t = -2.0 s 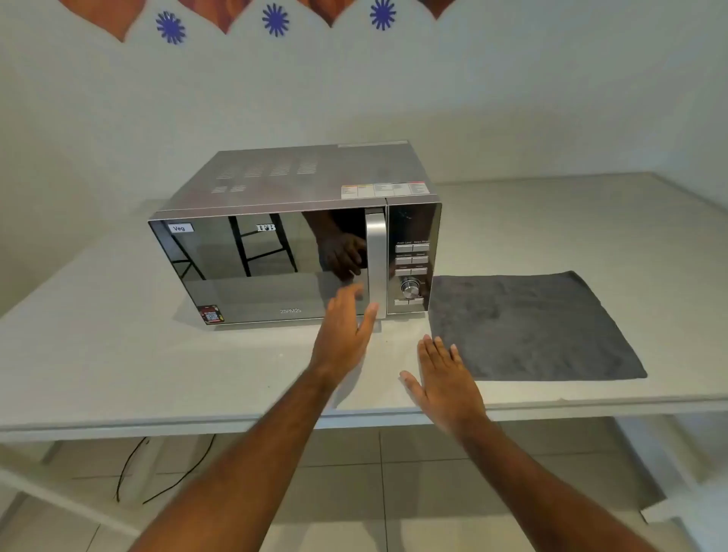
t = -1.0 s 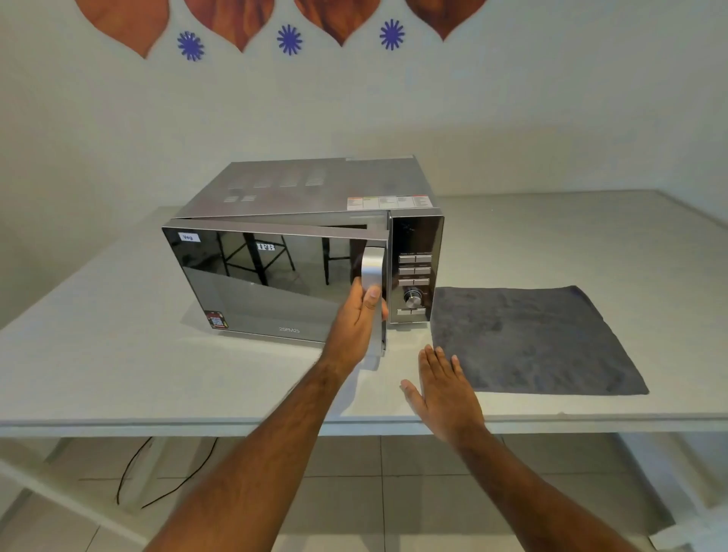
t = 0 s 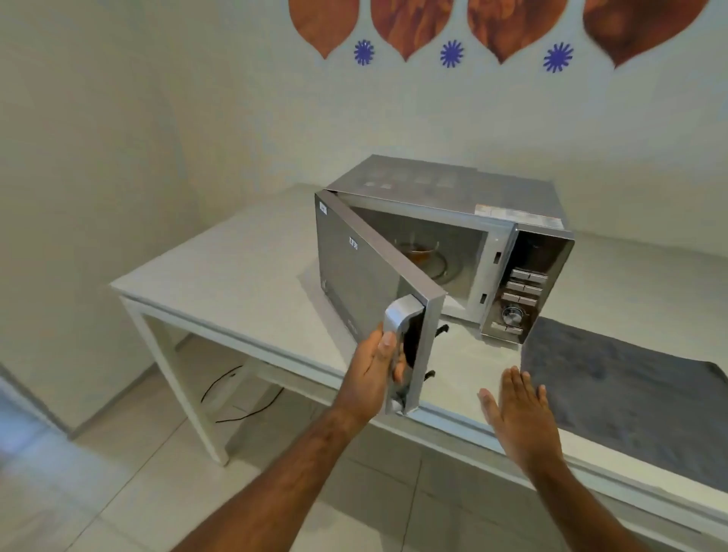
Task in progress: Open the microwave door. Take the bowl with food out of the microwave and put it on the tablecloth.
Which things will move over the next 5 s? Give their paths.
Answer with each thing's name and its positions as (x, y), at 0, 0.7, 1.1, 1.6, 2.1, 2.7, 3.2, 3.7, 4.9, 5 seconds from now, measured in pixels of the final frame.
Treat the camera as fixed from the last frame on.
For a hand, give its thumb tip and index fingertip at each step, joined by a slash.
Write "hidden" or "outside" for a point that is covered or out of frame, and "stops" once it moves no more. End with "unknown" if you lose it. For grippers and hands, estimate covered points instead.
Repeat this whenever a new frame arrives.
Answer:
mirrored microwave door: (366, 285) (289, 301) (269, 298) (261, 292) stops
glass bowl of orange food: (417, 252) (417, 252) (417, 252) (417, 252) (417, 252) (417, 252) (413, 254) (414, 251) (472, 334) (492, 341)
left hand: (394, 328)/(400, 356) (198, 329)/(251, 328) (155, 322)/(201, 310) (196, 268)/(192, 251) (394, 277)/(394, 276) (393, 239)/(392, 243) (398, 237)/(398, 241) (397, 236)/(399, 243) (449, 318)/(448, 315) (467, 326)/(465, 321)
right hand: (486, 391)/(512, 371) (485, 391)/(509, 371) (487, 392)/(504, 370) (476, 373)/(479, 368) (438, 302)/(436, 303) (435, 252)/(431, 256) (429, 243)/(429, 250) (432, 242)/(432, 248) (490, 329)/(496, 330) (512, 336)/(518, 339)

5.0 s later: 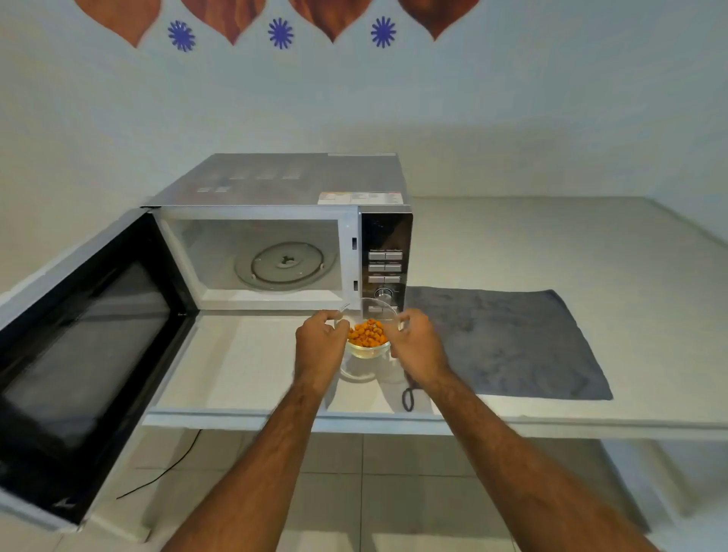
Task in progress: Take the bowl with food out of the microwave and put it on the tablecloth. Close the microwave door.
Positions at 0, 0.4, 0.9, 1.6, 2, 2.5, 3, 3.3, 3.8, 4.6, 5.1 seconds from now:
mirrored microwave door: (82, 349) (82, 349) (82, 349) (82, 349) (82, 349) (106, 353) (134, 354) (196, 332) (242, 302) (266, 277) (269, 276)
glass bowl of orange food: (367, 329) (439, 339) (465, 347) stops
left hand: (341, 320)/(340, 315) (416, 329)/(414, 323) (445, 338)/(443, 338) (343, 300)/(336, 286) (207, 256)/(213, 254) outside outside/(26, 417) (99, 376)/(152, 403) (274, 330)/(285, 318) (344, 264)/(345, 256) (346, 258)/(342, 248)
right hand: (384, 319)/(390, 321) (458, 334)/(464, 335) (488, 344)/(489, 347) (384, 357)/(383, 344) (340, 378)/(351, 359) (332, 379)/(352, 346) (332, 379)/(352, 344) (333, 379)/(351, 348) (352, 380)/(352, 372) (349, 312)/(351, 306) (353, 302)/(356, 302)

